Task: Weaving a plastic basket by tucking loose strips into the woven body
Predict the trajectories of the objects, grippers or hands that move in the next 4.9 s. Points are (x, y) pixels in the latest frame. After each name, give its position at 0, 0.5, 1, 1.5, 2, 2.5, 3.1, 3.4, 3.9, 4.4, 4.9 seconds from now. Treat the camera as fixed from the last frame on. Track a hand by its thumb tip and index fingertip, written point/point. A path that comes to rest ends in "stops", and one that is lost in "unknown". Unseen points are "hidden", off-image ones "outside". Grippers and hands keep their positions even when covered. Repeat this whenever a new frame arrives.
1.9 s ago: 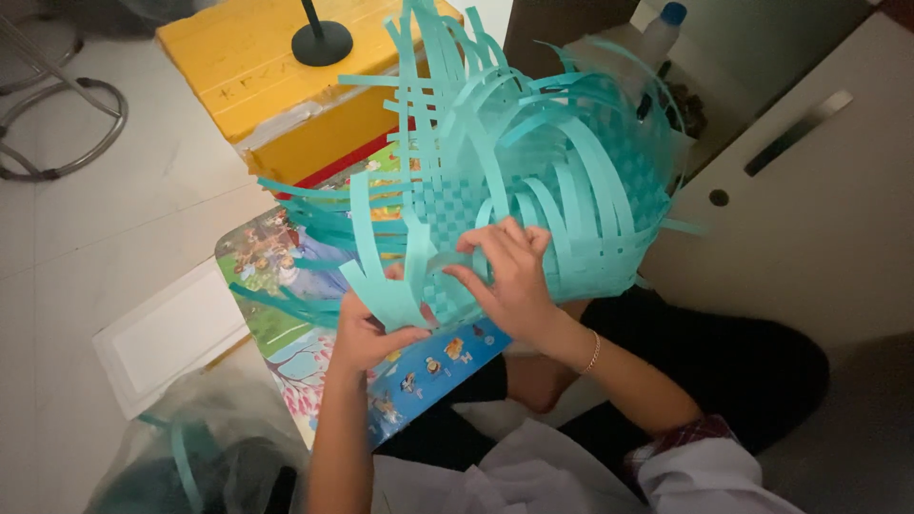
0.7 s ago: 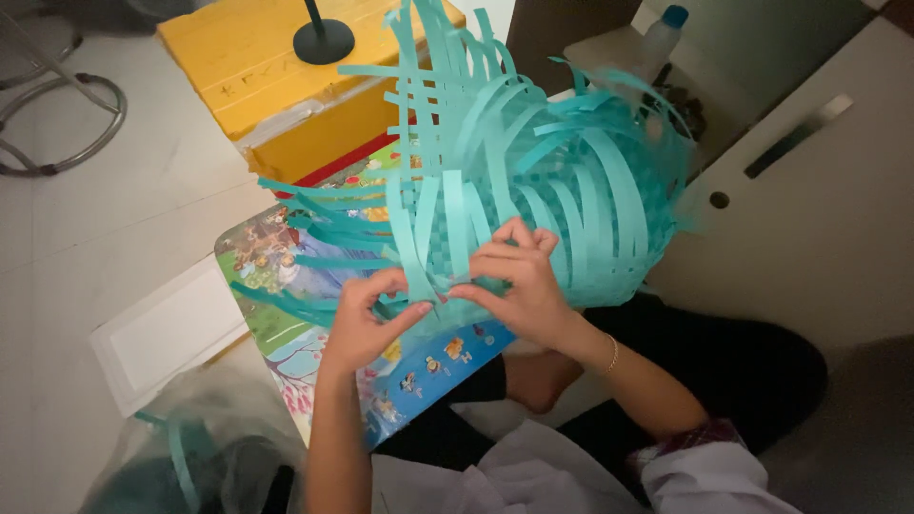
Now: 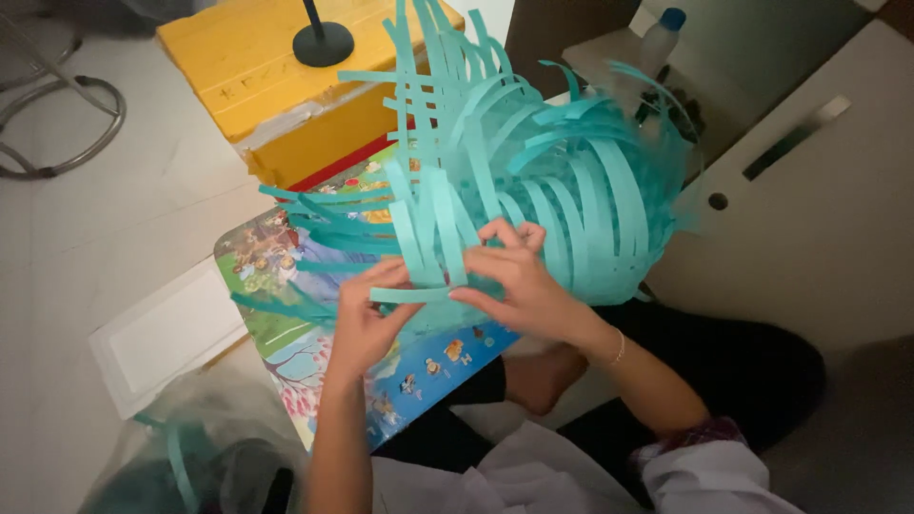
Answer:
teal woven plastic basket: (514, 207) (511, 209) (512, 210) (513, 207) (505, 207) (509, 203) (501, 199) (494, 202) (497, 199) (497, 203) (505, 193)
left hand: (436, 292)/(435, 271) (423, 300)/(407, 286) (440, 304)/(416, 297) (427, 314)/(419, 303) (387, 258)/(368, 235) (354, 271)/(420, 273) (422, 280)/(390, 273) (416, 275)/(405, 286) (420, 286)/(408, 293) (426, 291)/(413, 291) (411, 283)/(409, 282)
right hand: (445, 293)/(471, 287) (445, 291)/(470, 286) (447, 292)/(479, 283) (454, 289)/(463, 280) (464, 293)/(483, 300) (463, 273)/(466, 272) (444, 248)/(458, 251) (445, 225)/(480, 156) (499, 216)/(492, 169) (433, 221)/(429, 224) (487, 175)/(481, 204)

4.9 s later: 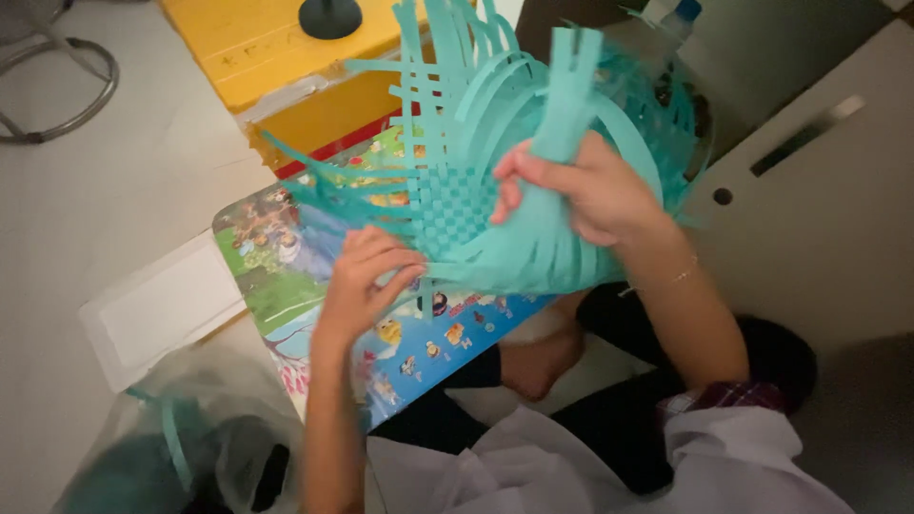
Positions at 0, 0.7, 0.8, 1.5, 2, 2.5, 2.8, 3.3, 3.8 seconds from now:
teal woven plastic basket: (528, 178) (560, 172) (561, 171) (554, 177) (526, 234) (527, 240) (518, 243) stops
left hand: (425, 266)/(424, 265) (507, 249)/(481, 240) (502, 250)/(477, 243) (537, 238)/(520, 234) (505, 428)/(547, 420) (496, 350)/(523, 338) (508, 244)/(507, 205) (519, 238)/(506, 214) (512, 236)/(516, 204)
right hand: (512, 159)/(503, 188) (522, 171)/(517, 158) (527, 163)/(519, 149) (564, 280)/(540, 254) (555, 377)/(553, 379) (558, 394)/(557, 390) (559, 396)/(556, 395) (572, 408)/(564, 399) (575, 428)/(566, 416)

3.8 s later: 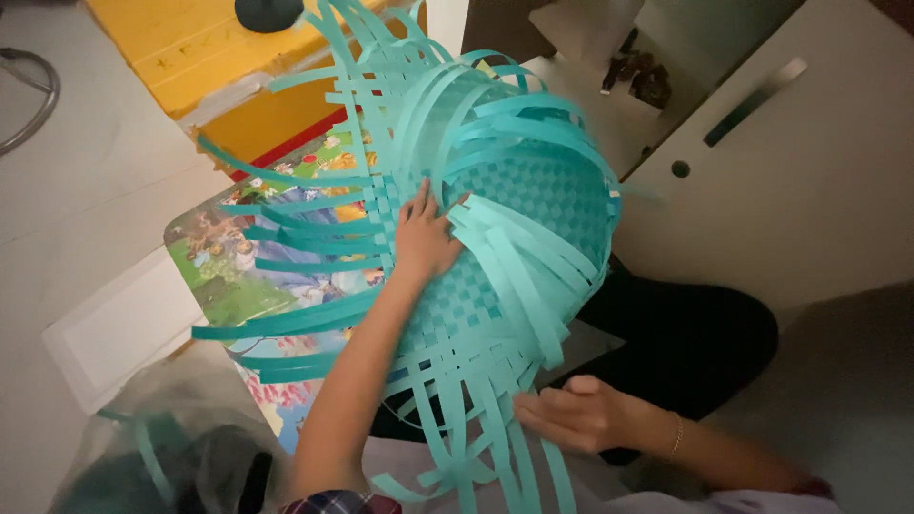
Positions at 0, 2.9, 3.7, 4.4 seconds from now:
teal woven plastic basket: (464, 236) (465, 239) (472, 213) (476, 182)
left hand: (468, 226)/(470, 192) (459, 229)/(449, 221) (420, 182)/(436, 167) (445, 296)/(378, 224)
right hand: (530, 420)/(520, 408) (593, 497)/(567, 494) (614, 267)/(607, 256) (488, 84)/(495, 92)

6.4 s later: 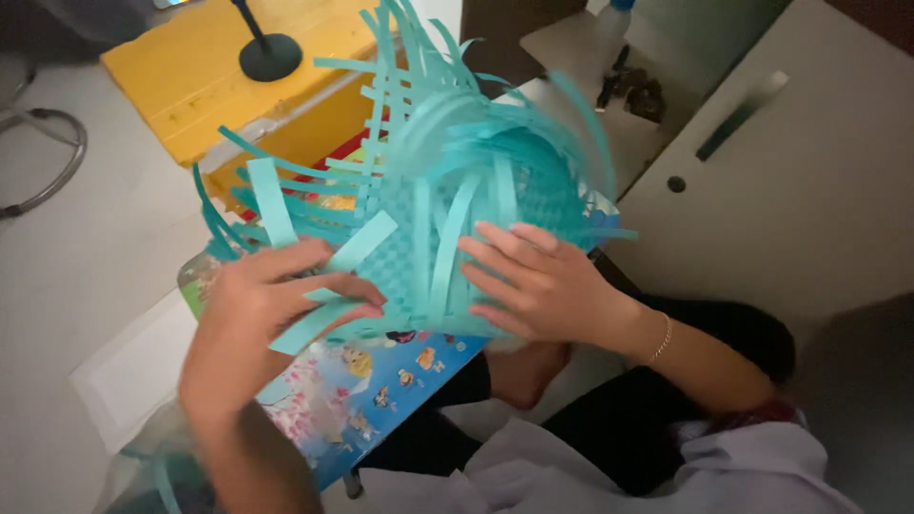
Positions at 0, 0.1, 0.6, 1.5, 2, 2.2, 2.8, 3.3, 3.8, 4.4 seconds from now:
teal woven plastic basket: (443, 214) (436, 217) (433, 218) (429, 206) stops
left hand: (346, 289)/(378, 300) (346, 291)/(365, 291) (344, 269)/(274, 216) (424, 264)/(380, 237) (429, 271)/(392, 185) (418, 270)/(384, 175) (398, 271)/(361, 173) (398, 248)/(310, 141) (387, 234)/(317, 137) (372, 250)/(325, 171)
right hand: (471, 310)/(467, 271) (462, 313)/(458, 269) (456, 307)/(458, 282) (447, 263)/(434, 245) (455, 258)/(441, 245) (453, 258)/(447, 244) (423, 263)/(424, 257) (418, 268)/(430, 273) (415, 253)/(427, 252) (418, 282)/(428, 274)

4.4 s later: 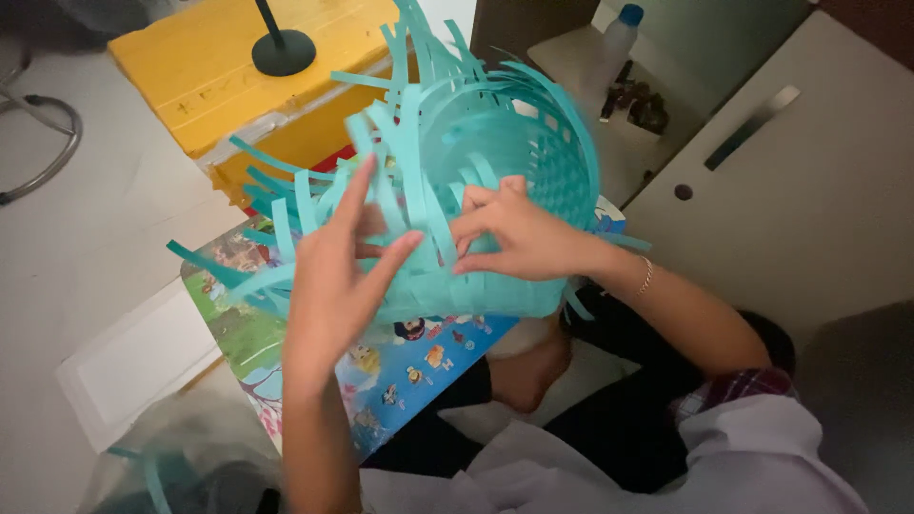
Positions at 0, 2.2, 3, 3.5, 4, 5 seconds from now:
teal woven plastic basket: (446, 203) (433, 252) stops
left hand: (419, 238)/(376, 158) (430, 440)/(417, 419) unknown
right hand: (451, 276)/(462, 268) (552, 345)/(585, 306) (617, 286)/(656, 253) (690, 308)/(720, 317) (671, 305)/(697, 298) (594, 126)/(570, 125)

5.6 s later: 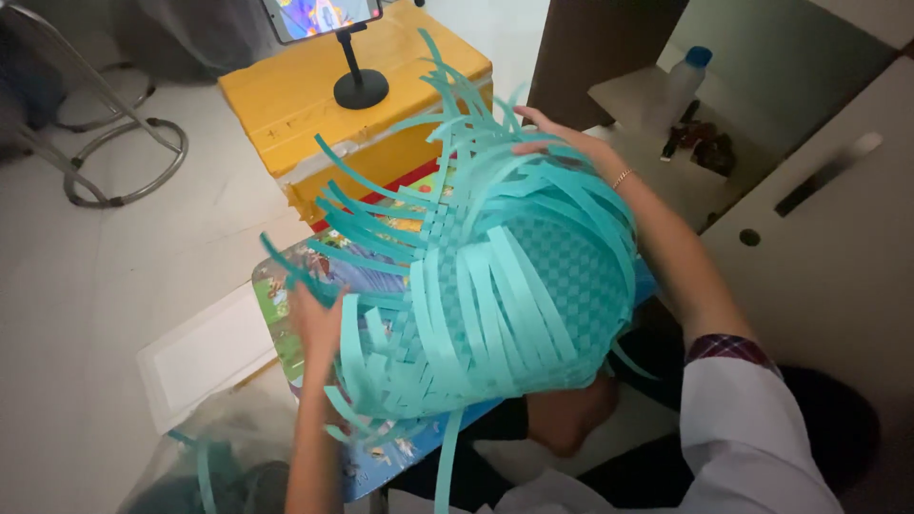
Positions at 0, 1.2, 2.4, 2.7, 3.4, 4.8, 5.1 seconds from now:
teal woven plastic basket: (488, 271) (500, 286) (500, 268) (496, 267) (515, 224) (574, 200) (562, 193)
left hand: (352, 285)/(301, 282) (298, 272)/(309, 234) (276, 283)/(278, 236) (274, 283)/(269, 237) (351, 271)/(374, 253) (499, 209)/(505, 187) (482, 201)/(482, 176)
right hand: (511, 151)/(515, 106) (511, 139)/(492, 146) (736, 393)/(748, 367) (497, 486)/(507, 471) (484, 319)/(492, 263) (651, 182)/(626, 156) (640, 175)/(616, 158)

